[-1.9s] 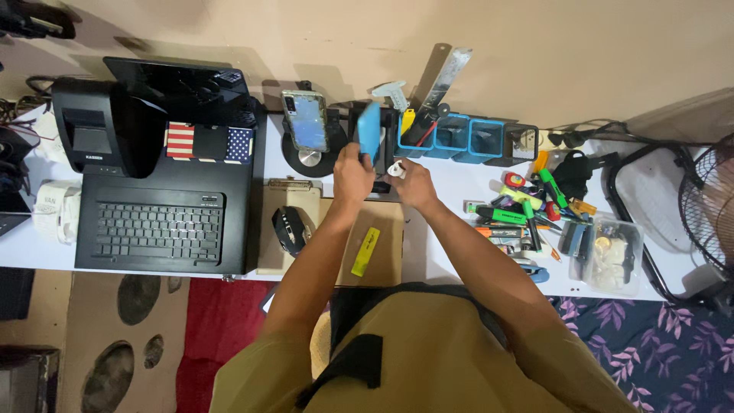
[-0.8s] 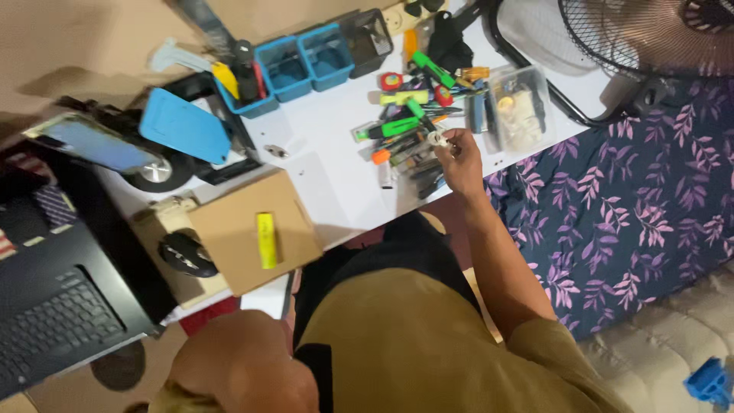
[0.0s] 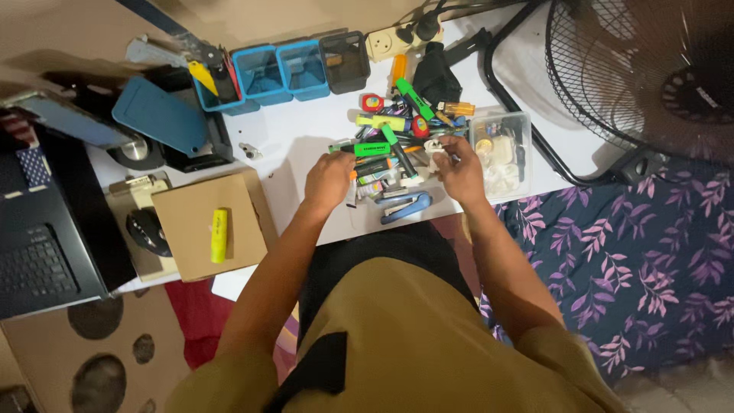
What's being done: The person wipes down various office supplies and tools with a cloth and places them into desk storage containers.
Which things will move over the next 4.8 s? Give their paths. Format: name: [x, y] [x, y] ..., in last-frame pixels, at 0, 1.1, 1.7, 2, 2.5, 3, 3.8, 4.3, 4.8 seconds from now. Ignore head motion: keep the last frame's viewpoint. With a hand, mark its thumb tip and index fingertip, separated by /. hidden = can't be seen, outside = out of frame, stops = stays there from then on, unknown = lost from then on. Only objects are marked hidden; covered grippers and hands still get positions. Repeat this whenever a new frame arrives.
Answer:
small white cloth: [435, 148] [418, 160] [379, 157] [374, 164] [445, 112] [369, 162] [375, 160] [370, 149] [411, 144]
orange and grey pen: hidden hidden [378, 149] [379, 150] [381, 180] [377, 158] [364, 149] [357, 130] [334, 130]
left hand: [353, 163]/[353, 162] [366, 160]/[360, 157] [357, 176]/[360, 169] [366, 181]/[368, 179] [363, 205]/[361, 205] [368, 186]/[365, 196] [356, 175]/[361, 183] [328, 133]/[337, 137] [301, 109]/[307, 108]
right hand: [436, 157]/[441, 144] [417, 169]/[424, 153] [386, 163]/[384, 165] [364, 169]/[360, 174] [441, 106]/[434, 111] [363, 164]/[353, 165] [387, 165]/[376, 134] [369, 154]/[365, 159] [410, 141]/[399, 140]

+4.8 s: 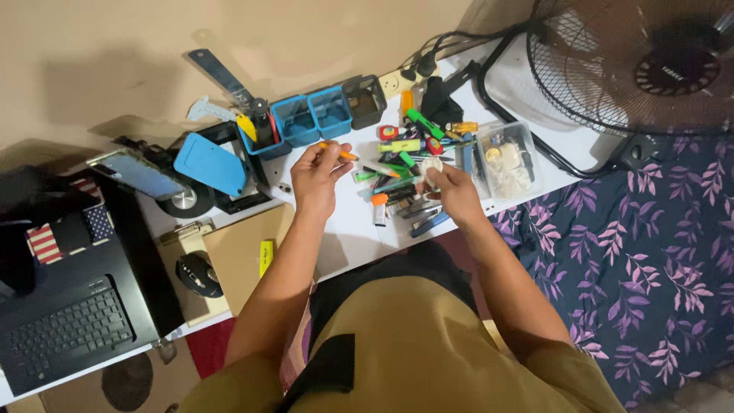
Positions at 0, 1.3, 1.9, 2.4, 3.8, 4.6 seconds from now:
small white cloth: [430, 170] [395, 163] [386, 153] [392, 150] [366, 128] [311, 87]
orange and grey pen: [362, 163] [374, 158] [366, 172] [370, 167] [303, 159] [287, 98]
left hand: [333, 147]/[338, 147] [348, 181]/[350, 185] [360, 199]/[361, 200] [357, 195]/[356, 196] [308, 159]/[302, 152] [295, 143]/[286, 127]
right hand: [430, 167]/[419, 168] [400, 162]/[397, 154] [380, 158]/[374, 145] [381, 153]/[373, 143] [358, 134]/[349, 124] [294, 93]/[294, 81]

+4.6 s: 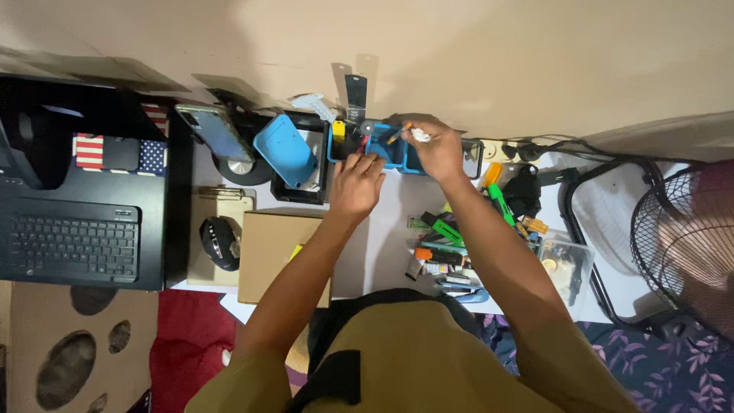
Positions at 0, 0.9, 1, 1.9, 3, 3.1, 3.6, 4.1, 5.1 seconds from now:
small white cloth: [421, 134] [427, 157] [425, 171] [456, 179] [513, 220] [515, 238] [488, 256] [494, 263] [501, 253]
left hand: [383, 178]/[381, 161] [381, 170]/[380, 165] [383, 168]/[379, 161] [390, 179]/[385, 159] [421, 228]/[423, 221] [431, 243]/[433, 234] [446, 254]/[450, 244] [448, 256]/[451, 244] [461, 242]/[462, 242]
right hand: [403, 133]/[407, 122] [413, 152]/[423, 139] [411, 172]/[423, 157] [448, 187]/[457, 159] [512, 228]/[512, 209] [518, 246]/[524, 224] [486, 258]/[489, 246] [490, 263]/[493, 262] [488, 247]/[508, 246]

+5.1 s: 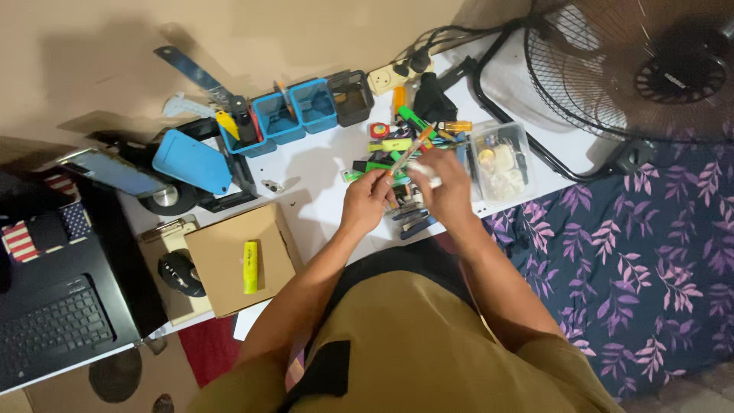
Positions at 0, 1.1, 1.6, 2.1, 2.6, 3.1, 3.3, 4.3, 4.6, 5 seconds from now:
small white cloth: [422, 171] [379, 175] [393, 153] [389, 130] [375, 136] [380, 134] [384, 142] [411, 116] [361, 167] [362, 169]
white pen with orange tip: [407, 155] [371, 180] [355, 151] [375, 166] [373, 168] [368, 164] [374, 167] [361, 168] [369, 164] [373, 179]
left hand: [390, 178]/[395, 178] [362, 189]/[363, 179] [335, 176]/[336, 163] [368, 196]/[363, 186] [373, 191]/[370, 185] [373, 194]/[371, 189] [372, 194]/[374, 194] [356, 195]/[358, 191] [368, 188]/[366, 182] [369, 188]/[381, 200]
right hand: [409, 171]/[424, 161] [383, 179]/[378, 166] [410, 146]/[392, 145] [388, 137]/[376, 149] [375, 143]/[366, 135] [382, 137]/[364, 145] [380, 148]/[361, 135] [428, 96]/[416, 96] [379, 141]/[357, 137] [374, 129]/[372, 149]

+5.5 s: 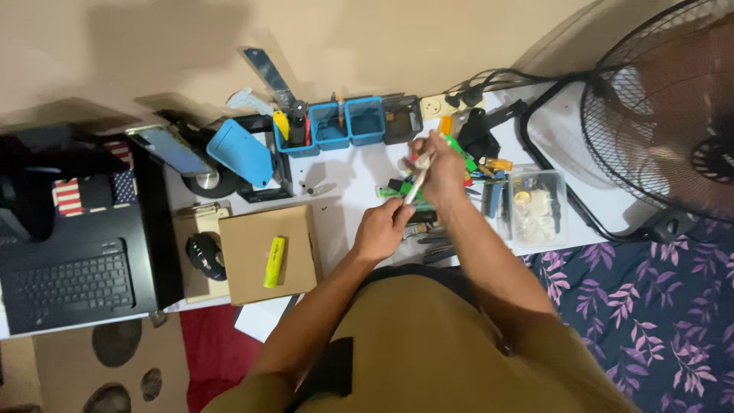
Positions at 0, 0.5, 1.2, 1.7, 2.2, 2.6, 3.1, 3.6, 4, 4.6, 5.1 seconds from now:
small white cloth: [422, 161] [417, 159] [392, 178] [398, 195] [389, 203] [384, 188] [390, 176] [396, 163] [418, 157] [424, 172] [456, 187]
white pen with orange tip: [415, 187] [411, 185] [412, 161] [379, 158] [370, 159] [366, 158] [368, 164] [357, 154] [321, 106] [337, 108] [345, 119]
left hand: [410, 209]/[405, 206] [408, 206]/[403, 203] [397, 189]/[397, 204] [375, 139]/[384, 145] [358, 140]/[374, 148] [378, 169]/[379, 158] [367, 170]/[335, 148] [357, 171]/[364, 153] [341, 119]/[334, 108] [348, 126]/[341, 121] [343, 129]/[335, 117]
right hand: [427, 136]/[417, 144] [425, 136]/[414, 150] [407, 164]/[390, 181] [389, 183]/[388, 200] [392, 175]/[376, 188] [386, 175]/[384, 195] [392, 177]/[396, 199] [385, 164]/[400, 169] [405, 157]/[413, 156] [412, 176]/[425, 169] [446, 190]/[456, 187]

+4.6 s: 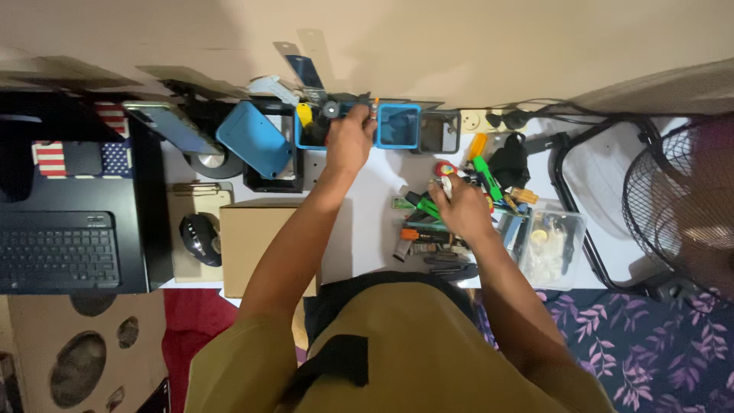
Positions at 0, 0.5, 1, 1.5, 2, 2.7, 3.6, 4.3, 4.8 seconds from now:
small white cloth: [445, 185] [475, 206] [459, 210] [454, 210] [419, 210] [420, 207] [457, 217] [491, 221] [452, 225]
white pen with orange tip: [372, 110] [379, 125] [388, 131] stops
black marker with green cap: [463, 228] [463, 228] [463, 227] [435, 231] [430, 260] [436, 254] [486, 278] [493, 285] [482, 280]
left hand: [375, 122]/[368, 116] [369, 126]/[363, 111] [424, 213]/[421, 191] [416, 198]/[427, 203] [417, 216]/[417, 230] [415, 215]/[410, 234] [430, 223]/[432, 226] stops
right hand: [432, 187]/[447, 182] [464, 207]/[475, 204] [438, 215]/[454, 207] [460, 213]/[461, 205] [432, 207]/[424, 200] [427, 216]/[432, 197] [457, 224]/[460, 205] [489, 223]/[491, 206] [447, 222]/[448, 214]

